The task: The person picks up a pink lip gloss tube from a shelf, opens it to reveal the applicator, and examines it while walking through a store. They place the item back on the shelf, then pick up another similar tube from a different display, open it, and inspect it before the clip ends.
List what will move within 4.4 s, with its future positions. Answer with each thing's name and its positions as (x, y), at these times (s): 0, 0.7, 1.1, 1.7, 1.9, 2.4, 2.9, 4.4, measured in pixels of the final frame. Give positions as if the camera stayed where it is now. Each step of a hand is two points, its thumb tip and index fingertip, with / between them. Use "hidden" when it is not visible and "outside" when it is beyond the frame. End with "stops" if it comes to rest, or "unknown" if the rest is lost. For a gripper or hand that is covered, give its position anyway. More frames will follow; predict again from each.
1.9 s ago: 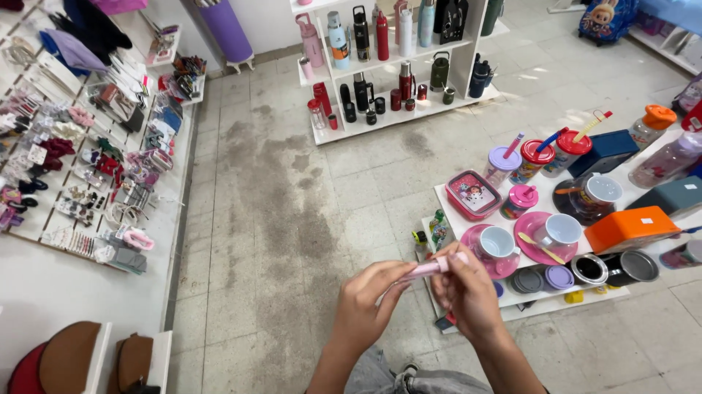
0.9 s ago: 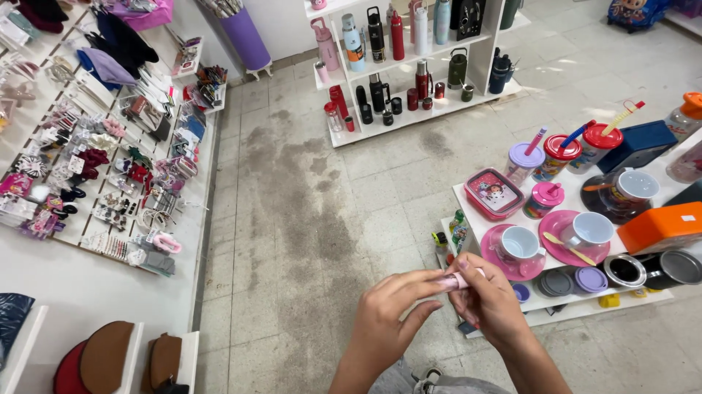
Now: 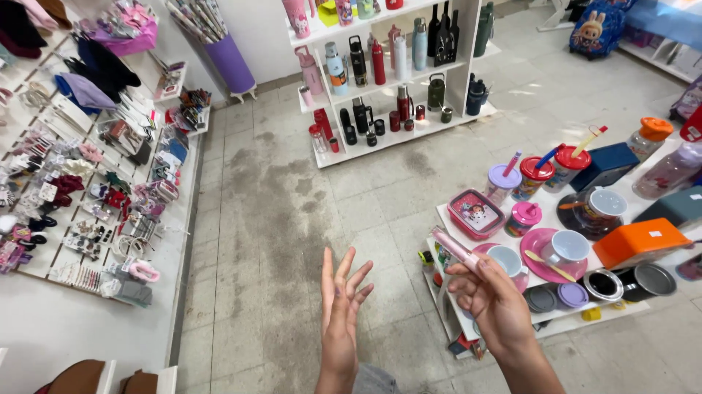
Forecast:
pink lip gloss tube: (458, 251) (429, 296) (434, 295) (421, 255) (394, 243) (292, 164) (238, 134) (196, 12)
left hand: (336, 281)/(325, 250) (421, 308)/(426, 280) (419, 309)/(413, 290) (396, 261)/(391, 247) (371, 254)/(366, 249) (273, 179)/(272, 166) (211, 143)/(221, 153) (184, 15)/(182, 11)
right hand: (487, 261)/(470, 261) (451, 286)/(432, 289) (452, 280)/(444, 293) (435, 249)/(426, 257) (406, 242)/(400, 238) (306, 154)/(304, 165) (243, 127)/(243, 123) (202, 8)/(202, 14)

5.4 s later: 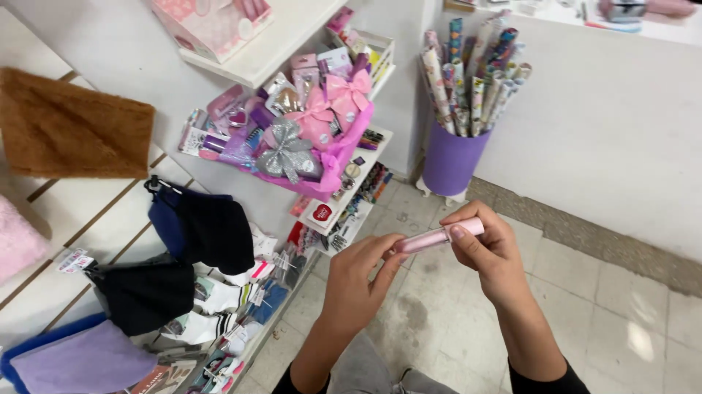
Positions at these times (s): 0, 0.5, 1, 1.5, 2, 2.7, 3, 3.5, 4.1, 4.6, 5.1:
pink lip gloss tube: (437, 236) (333, 97) (275, 40) outside outside outside outside hidden hidden hidden hidden
left hand: (404, 255)/(402, 244) (310, 120)/(305, 104) (259, 52)/(241, 34) (246, 34)/(235, 17) (247, 37)/(240, 24) (265, 51)/(255, 34) (379, 77)/(379, 56) (506, 140)/(524, 119) (514, 286)/(561, 286) outside unknown
right hand: (456, 226)/(448, 228) (352, 77)/(342, 80) (287, 16)/(291, 31) outside outside outside (396, 66)/(392, 37) (523, 144)/(561, 119) (503, 299)/(562, 332) outside outside

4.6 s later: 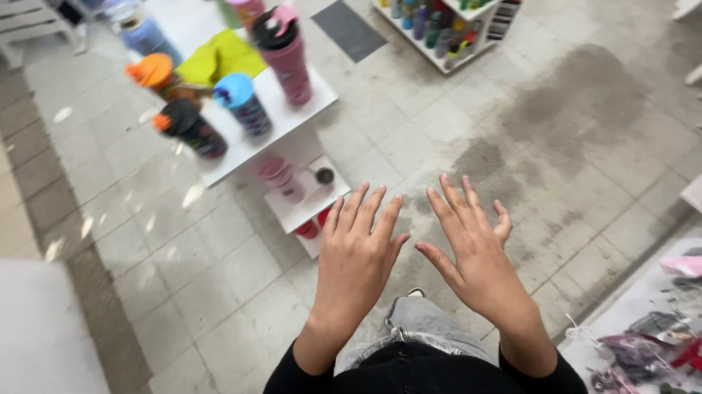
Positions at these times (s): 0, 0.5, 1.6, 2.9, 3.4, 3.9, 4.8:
left hand: (406, 236)/(397, 197) (535, 63)/(538, 32) outside outside outside outside outside
right hand: (416, 246)/(430, 190) (565, 107)/(593, 74) outside outside outside outside outside

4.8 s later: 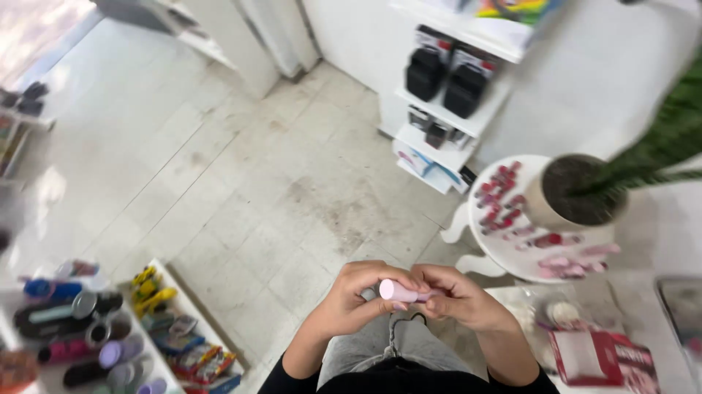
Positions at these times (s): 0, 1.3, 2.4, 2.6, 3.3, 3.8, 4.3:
pink lip gloss tube: (422, 295) outside outside outside outside outside outside
pink lip gloss cap with applicator: (396, 291) outside outside outside outside outside outside
left hand: (410, 312)/(414, 292) outside outside outside outside outside outside
right hand: (433, 303)/(421, 297) outside outside outside outside outside outside

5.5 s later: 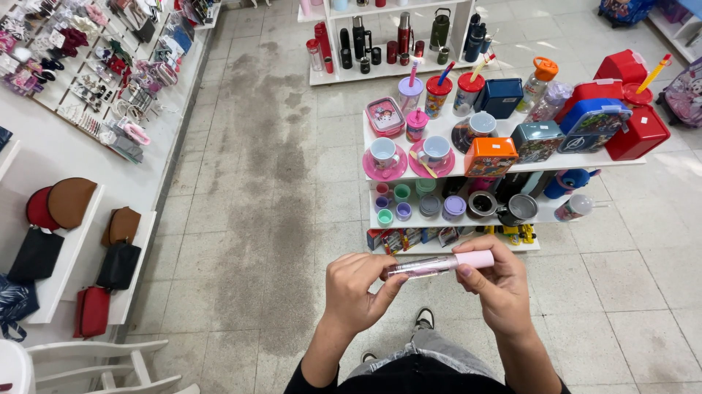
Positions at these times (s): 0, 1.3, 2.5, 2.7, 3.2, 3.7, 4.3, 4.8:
pink lip gloss tube: (421, 266) (384, 256) (413, 248) (406, 243) (413, 250) (430, 265) (450, 275) (441, 272)
pink lip gloss cap with applicator: (474, 259) (516, 269) (526, 263) (524, 252) (528, 257) (492, 268) stops
left hand: (409, 276)/(395, 269) (365, 264)/(367, 244) (394, 261)/(390, 239) (388, 255)/(384, 234) (391, 258)/(390, 239) (406, 268)/(407, 252) (437, 291)/(441, 273) (417, 283)/(418, 261)
right hand: (463, 267)/(461, 253) (530, 284)/(515, 249) (525, 277)/(527, 241) (529, 260)/(517, 237) (531, 262)/(519, 243) (491, 280)/(482, 257) (488, 270)/(475, 270) (488, 271)/(476, 257)

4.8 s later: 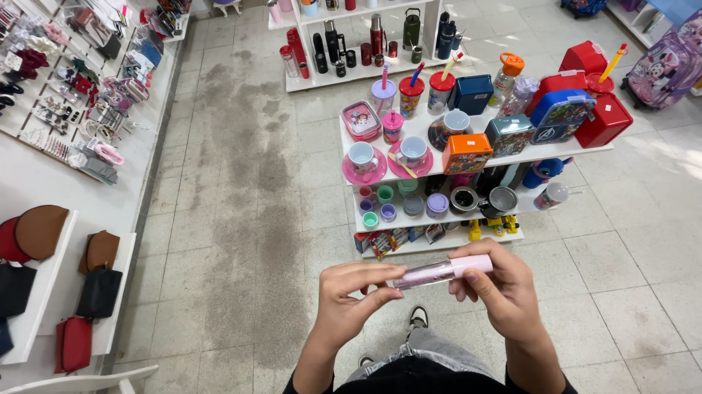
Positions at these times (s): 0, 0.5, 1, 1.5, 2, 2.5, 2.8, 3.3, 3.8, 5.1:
pink lip gloss tube: (422, 275) (411, 260) (389, 300) (424, 300) (619, 312) outside outside outside outside outside
pink lip gloss cap with applicator: (472, 265) (462, 265) (421, 272) (464, 292) (663, 327) outside outside outside outside outside
left hand: (399, 289)/(398, 266) (349, 260)/(356, 256) (390, 333)/(385, 306) (416, 313)/(410, 291) (629, 322)/(632, 296) outside outside outside outside outside
right hand: (469, 270)/(457, 257) (455, 279)/(451, 259) (413, 266)/(407, 276) (451, 286)/(452, 293) (650, 318)/(632, 314) outside outside outside outside outside

